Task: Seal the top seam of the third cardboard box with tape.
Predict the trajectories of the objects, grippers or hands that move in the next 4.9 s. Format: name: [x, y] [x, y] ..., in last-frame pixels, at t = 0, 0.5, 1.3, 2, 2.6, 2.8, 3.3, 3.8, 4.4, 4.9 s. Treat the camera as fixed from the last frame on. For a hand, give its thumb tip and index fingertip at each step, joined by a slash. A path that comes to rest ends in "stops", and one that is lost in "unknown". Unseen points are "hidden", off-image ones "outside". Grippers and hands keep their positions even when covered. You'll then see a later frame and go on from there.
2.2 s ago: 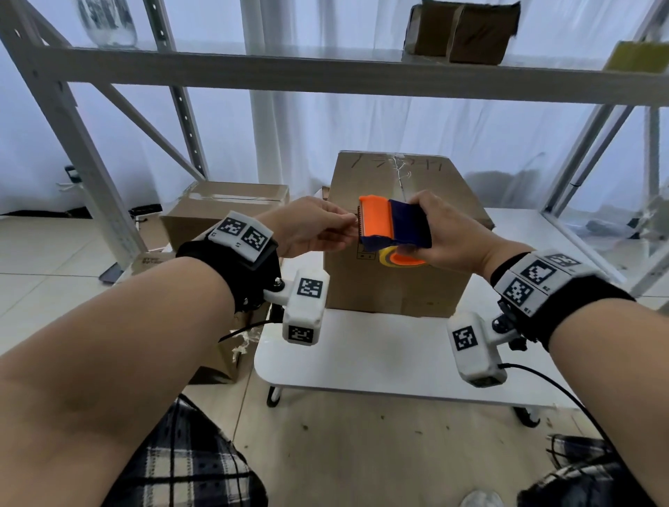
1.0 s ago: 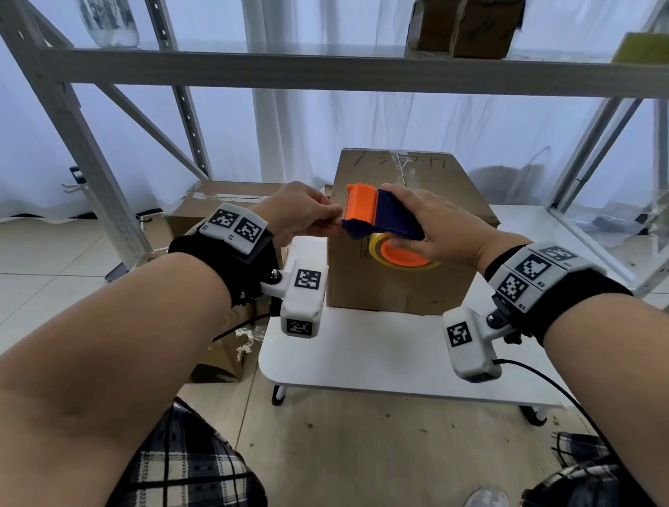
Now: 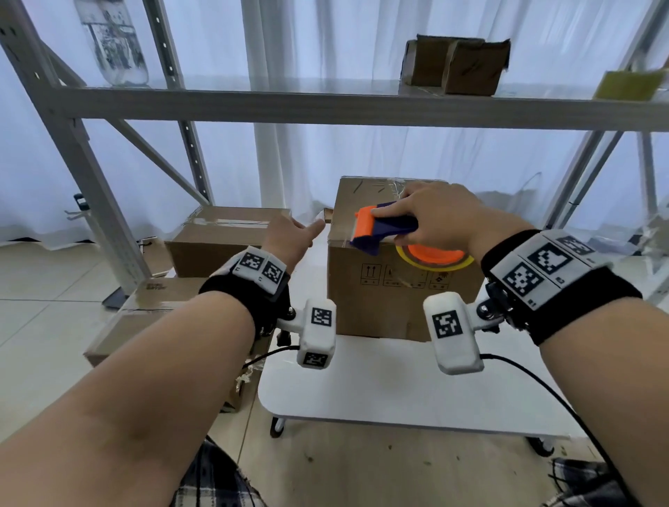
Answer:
left hand: [323, 217]/[309, 235] [307, 217]/[299, 234] [326, 220]/[312, 237] [328, 235]/[319, 259] [317, 236]/[321, 238] [331, 244]/[333, 240] [336, 281]/[349, 262] [340, 252]/[345, 228] [355, 247]/[350, 222] [339, 238]/[344, 228]
right hand: [386, 233]/[364, 204] [402, 246]/[380, 213] [401, 228]/[381, 206] [394, 231]/[376, 210] stops

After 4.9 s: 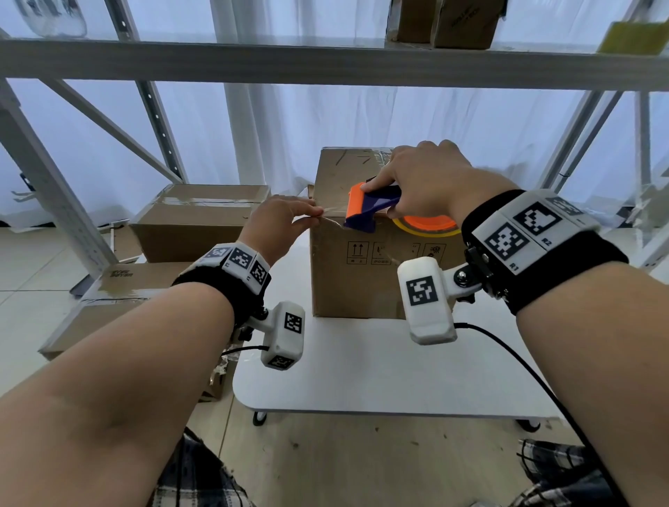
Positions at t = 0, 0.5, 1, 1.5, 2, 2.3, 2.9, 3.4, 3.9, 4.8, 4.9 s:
orange and blue tape dispenser: [400, 209] [388, 206] [429, 203] [422, 206] [393, 206] [430, 206] [431, 209] [475, 217] [473, 221] [462, 229] [473, 233]
cardboard box with handwritten marks: [389, 231] [379, 230] [387, 230] [381, 231] [368, 232] [369, 232] [372, 231] [372, 232] [371, 231] [365, 230] [366, 231]
left hand: [316, 217]/[321, 205] [312, 212]/[325, 201] [318, 209]/[326, 197] [364, 240]/[359, 194] [331, 230]/[335, 193] [337, 235]/[340, 195] [378, 246]/[369, 195] [370, 244]/[366, 197] [354, 236]/[336, 191] [383, 224]/[385, 199] [384, 225]/[386, 199]
right hand: [380, 207]/[355, 184] [364, 206]/[342, 183] [410, 207]/[380, 180] [401, 207]/[375, 186] [371, 207]/[360, 187] [403, 209]/[389, 181] [407, 212]/[386, 185] [448, 219]/[428, 189] [456, 215]/[432, 189] [441, 237]/[426, 177] [449, 241]/[437, 180]

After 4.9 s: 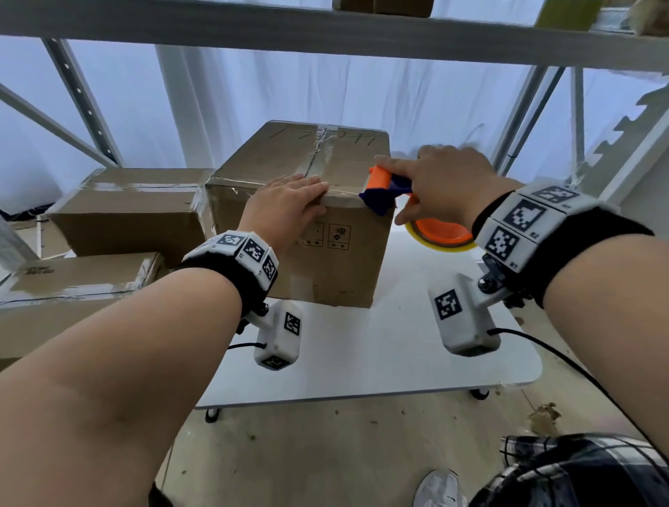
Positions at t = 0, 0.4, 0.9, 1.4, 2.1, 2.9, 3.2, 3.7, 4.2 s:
orange and blue tape dispenser: [414, 208] [416, 206] [422, 207] [455, 193] [466, 225] [491, 230] [470, 247] [476, 236] [500, 218]
left hand: [324, 203]/[327, 176] [322, 201]/[330, 176] [349, 218]/[357, 172] [350, 213]/[357, 174] [386, 222]/[377, 186] [389, 237]/[388, 188] [377, 231]/[387, 188] [379, 228]/[384, 190] [391, 224]/[399, 185]
right hand: [391, 217]/[376, 153] [392, 216]/[378, 153] [401, 223]/[378, 152] [432, 206]/[399, 150] [441, 229]/[422, 174] [468, 236]/[452, 185] [446, 258]/[448, 204] [458, 245]/[445, 194] [472, 237]/[449, 187]

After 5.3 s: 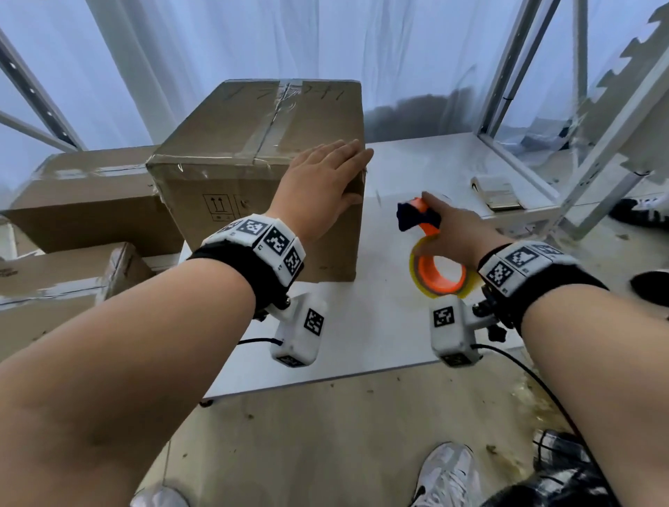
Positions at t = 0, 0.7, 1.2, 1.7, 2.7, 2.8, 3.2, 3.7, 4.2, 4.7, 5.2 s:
orange and blue tape dispenser: [432, 249] [411, 270] [400, 273] stops
cardboard box with handwritten marks: [264, 179] [264, 179] [264, 179] [279, 177] [265, 178] [265, 178] [265, 178] [265, 178] [249, 183] stops
left hand: [358, 193]/[367, 146] [356, 198]/[360, 153] [340, 191]/[352, 131] [199, 158]/[215, 147] [169, 162]/[177, 152] [170, 168]/[176, 154] [171, 186]/[170, 151] [171, 187]/[168, 150] [184, 160]/[194, 149] [229, 161]/[233, 139] [262, 162]/[260, 142]
right hand: [414, 250]/[425, 193] [398, 253]/[420, 259] [378, 133]/[373, 119] [228, 149]/[230, 147] [212, 173]/[221, 148] [212, 173]/[221, 148] [211, 175]/[220, 149] [207, 173]/[217, 147] [215, 163]/[229, 162] [232, 164]/[242, 136] [281, 144]/[285, 116]

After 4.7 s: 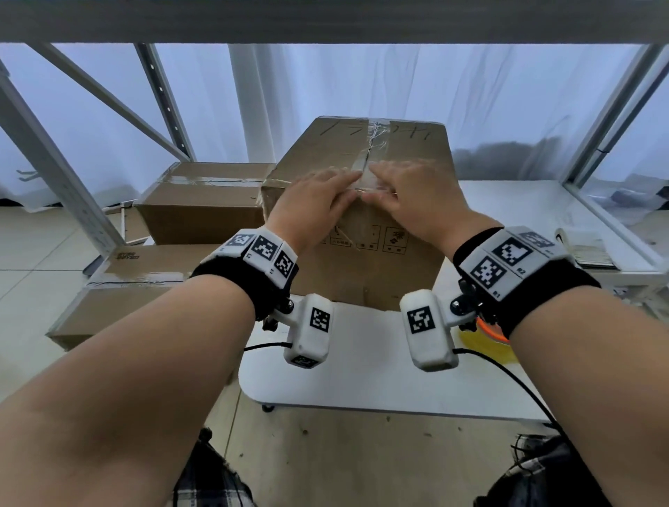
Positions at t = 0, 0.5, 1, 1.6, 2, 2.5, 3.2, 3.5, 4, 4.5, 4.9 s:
left hand: [356, 189]/[359, 170] [386, 193]/[382, 175] [426, 218]/[426, 186] [451, 212]/[455, 188] [431, 215]/[444, 185] [431, 215]/[445, 181] [419, 216]/[434, 177] [423, 233]/[435, 180] [407, 214]/[414, 175] [348, 197]/[342, 181] [346, 222]/[352, 200]
right hand: [362, 193]/[369, 168] [410, 180]/[413, 155] [488, 171]/[483, 186] [477, 203]/[469, 199] [459, 229]/[463, 202] [477, 202]/[465, 191] [439, 226]/[451, 202] [435, 229]/[450, 200] [436, 230]/[445, 195] [411, 177]/[456, 180] [365, 174]/[399, 200]

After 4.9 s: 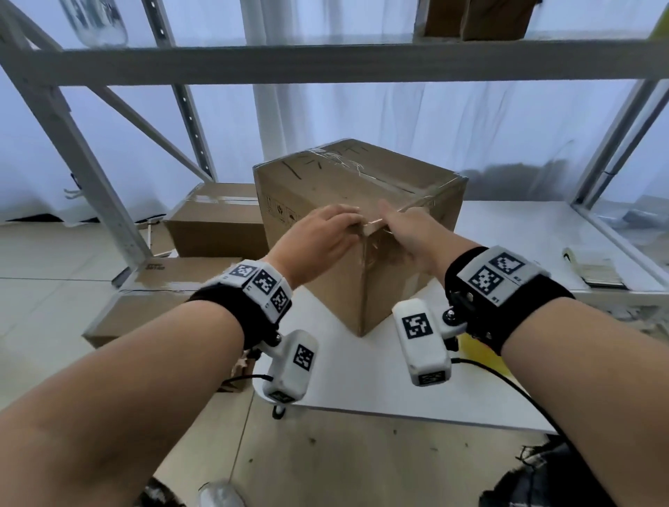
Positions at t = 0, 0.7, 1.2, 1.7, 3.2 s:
orange and blue tape dispenser: [489, 347] [489, 347] [489, 347] [489, 347] [489, 276]
cardboard box with handwritten marks: [358, 228] [372, 202] [371, 172] [361, 199] [374, 207]
left hand: [351, 236]/[357, 217] [317, 165]/[290, 166] [329, 175]/[309, 165] [331, 201]/[312, 193] [429, 240]/[420, 241]
right hand: [369, 194]/[401, 218] [455, 183]/[450, 193] [425, 170]/[427, 174] [404, 196]/[429, 196] [464, 283]/[504, 258]

